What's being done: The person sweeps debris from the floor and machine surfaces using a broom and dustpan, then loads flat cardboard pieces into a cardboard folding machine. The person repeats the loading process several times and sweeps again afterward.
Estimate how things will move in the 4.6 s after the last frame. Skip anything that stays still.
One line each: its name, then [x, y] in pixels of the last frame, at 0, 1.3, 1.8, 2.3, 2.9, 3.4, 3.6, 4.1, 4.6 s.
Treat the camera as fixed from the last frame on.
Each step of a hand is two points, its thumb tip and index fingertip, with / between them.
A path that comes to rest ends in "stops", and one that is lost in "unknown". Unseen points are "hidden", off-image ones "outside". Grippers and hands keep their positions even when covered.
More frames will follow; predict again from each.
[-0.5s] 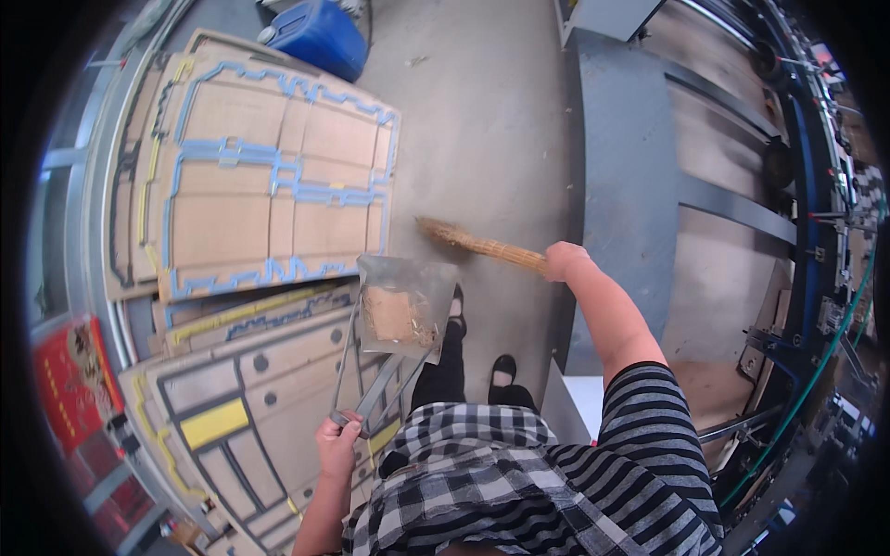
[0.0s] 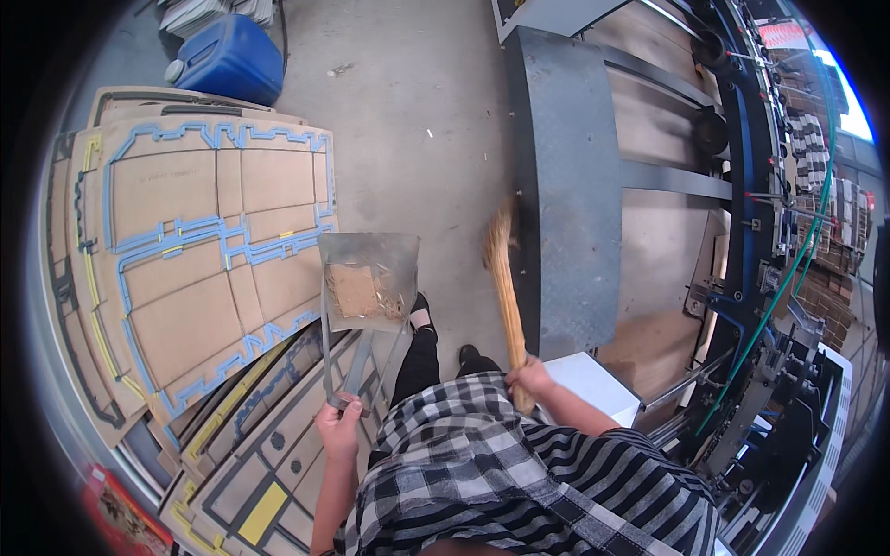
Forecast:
straw hand broom: [508, 303] [484, 98] outside outside outside [416, 1] outside [408, 39] outside
long-handled metal dustpan: [367, 289] [341, 155] [347, 69] [362, 35] [362, 44] [354, 53] [349, 61] [348, 64] [344, 81]
left hand: [354, 402]/[355, 402] [322, 251]/[322, 256] [323, 142]/[323, 146] [341, 69]/[342, 71] [349, 85]/[349, 89] [349, 90]/[349, 93] [345, 99]/[346, 102] [335, 123]/[335, 126] [341, 125]/[341, 130]
right hand: [507, 373]/[512, 366] [490, 164]/[502, 159] [453, 35]/[462, 44] outside outside [424, 20]/[432, 27] outside [409, 62]/[414, 73] outside

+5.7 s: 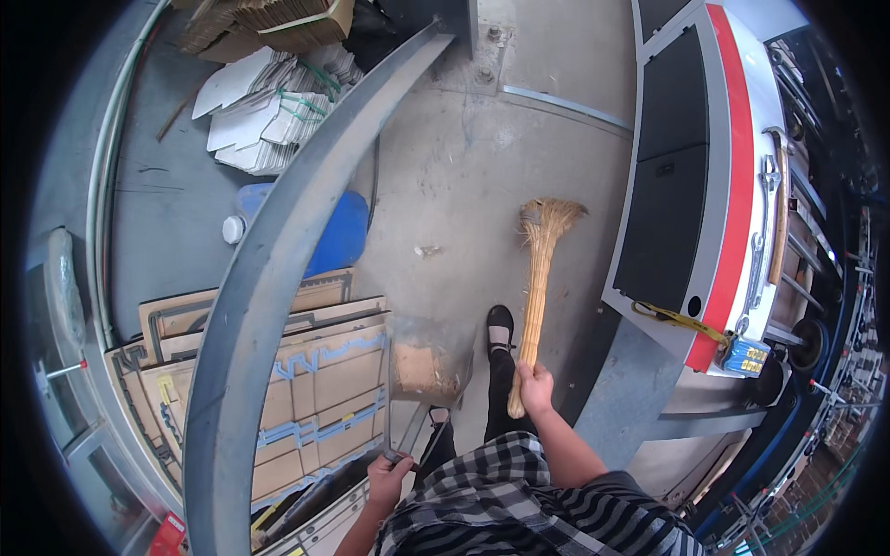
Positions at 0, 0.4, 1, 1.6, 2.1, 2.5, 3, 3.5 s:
straw hand broom: [534, 303] [557, 262] [427, 200] [475, 399] [445, 372] [517, 404] [563, 362] [553, 399]
long-handled metal dustpan: [427, 366] [425, 366] [426, 353] [391, 443] [397, 454] [411, 458] [439, 431] [438, 424]
left hand: [409, 463]/[410, 462] [407, 463]/[408, 464] [397, 473]/[397, 468] [369, 507]/[372, 506] [372, 517]/[373, 518] [393, 511]/[393, 510] [433, 480]/[431, 478] [450, 452]/[445, 449]
right hand: [523, 354]/[526, 361] [534, 289]/[532, 302] [427, 247]/[439, 254] [466, 441]/[473, 444] [447, 420]/[457, 422] [531, 473]/[546, 468] [550, 412]/[570, 389] [548, 466]/[564, 435]

